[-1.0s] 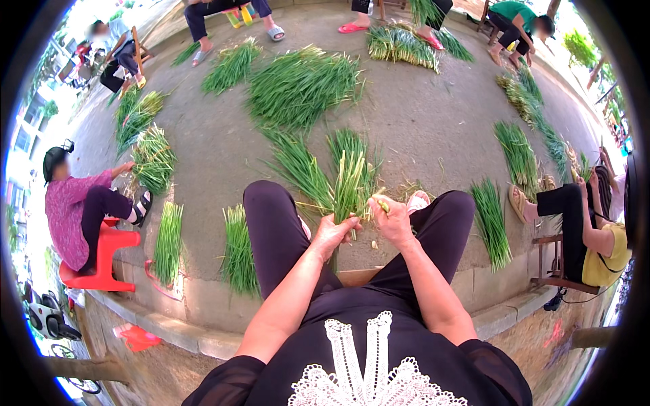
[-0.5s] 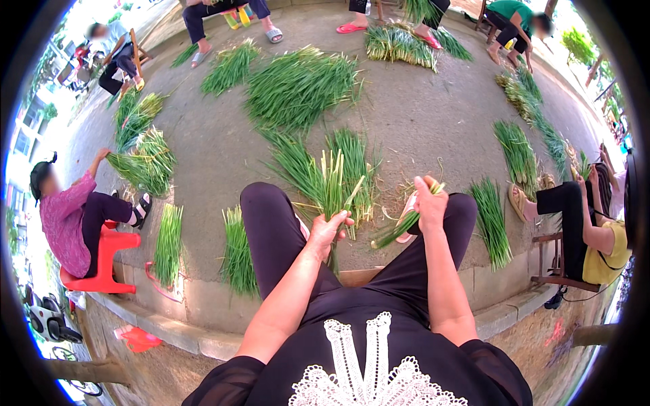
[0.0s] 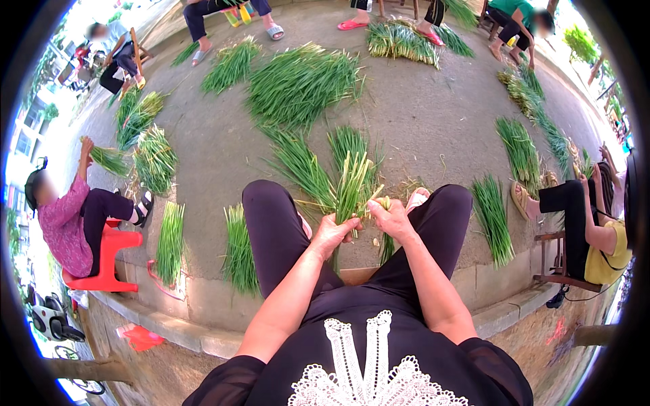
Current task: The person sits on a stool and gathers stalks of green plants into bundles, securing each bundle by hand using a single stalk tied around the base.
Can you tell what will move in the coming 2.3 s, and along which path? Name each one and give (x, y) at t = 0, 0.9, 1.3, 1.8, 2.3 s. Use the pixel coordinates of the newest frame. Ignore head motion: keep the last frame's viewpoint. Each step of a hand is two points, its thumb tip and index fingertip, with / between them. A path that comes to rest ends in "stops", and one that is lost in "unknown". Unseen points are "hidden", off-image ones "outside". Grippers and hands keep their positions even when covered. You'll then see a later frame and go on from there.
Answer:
large bunch of green stalks: (348, 191) (347, 192) (351, 195) (356, 199) (359, 202)
single green stalk with a pale end: (366, 203) (363, 208) (364, 214) (368, 220) (371, 225)
left hand: (358, 220)/(358, 219) (353, 217)/(360, 225) (354, 221)/(360, 231) (358, 226)/(362, 235) (361, 230)/(365, 239)
right hand: (371, 204)/(372, 213) (378, 207)/(374, 196) (365, 216)/(357, 209) (379, 195)/(373, 193) (377, 202)/(379, 215)

